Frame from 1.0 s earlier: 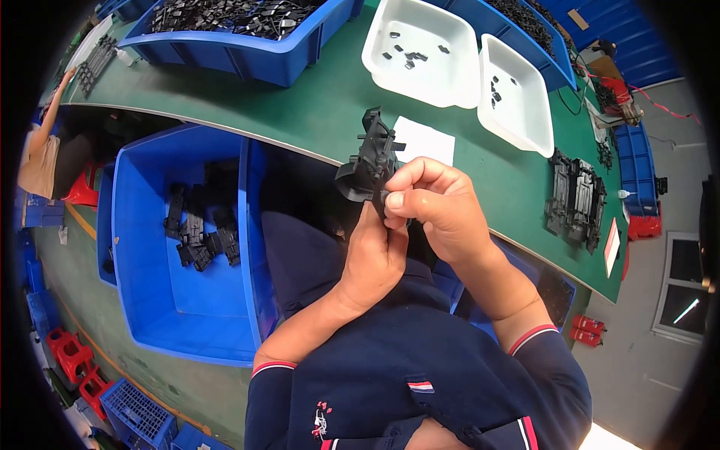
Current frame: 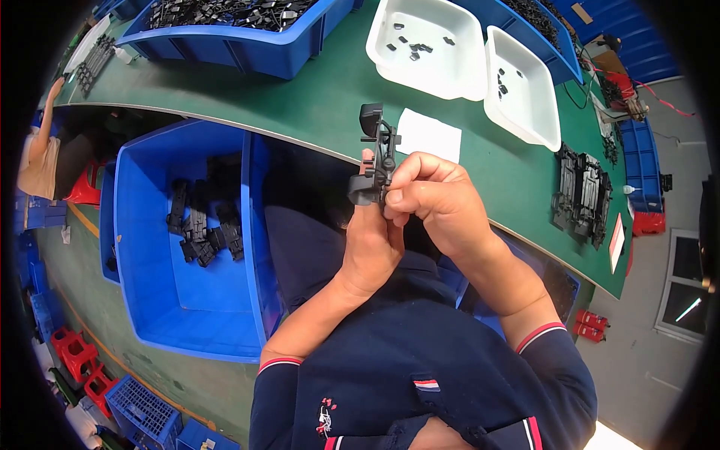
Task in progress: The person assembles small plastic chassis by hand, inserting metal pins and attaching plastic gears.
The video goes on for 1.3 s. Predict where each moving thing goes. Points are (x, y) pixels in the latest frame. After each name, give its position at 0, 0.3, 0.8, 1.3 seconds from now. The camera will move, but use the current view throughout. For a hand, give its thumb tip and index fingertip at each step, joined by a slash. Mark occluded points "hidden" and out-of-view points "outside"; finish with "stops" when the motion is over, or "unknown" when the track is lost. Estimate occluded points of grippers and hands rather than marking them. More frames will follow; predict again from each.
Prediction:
left hand: (390, 212)/(396, 196) (388, 211)/(362, 157) (384, 215)/(357, 163) (383, 213)/(359, 167)

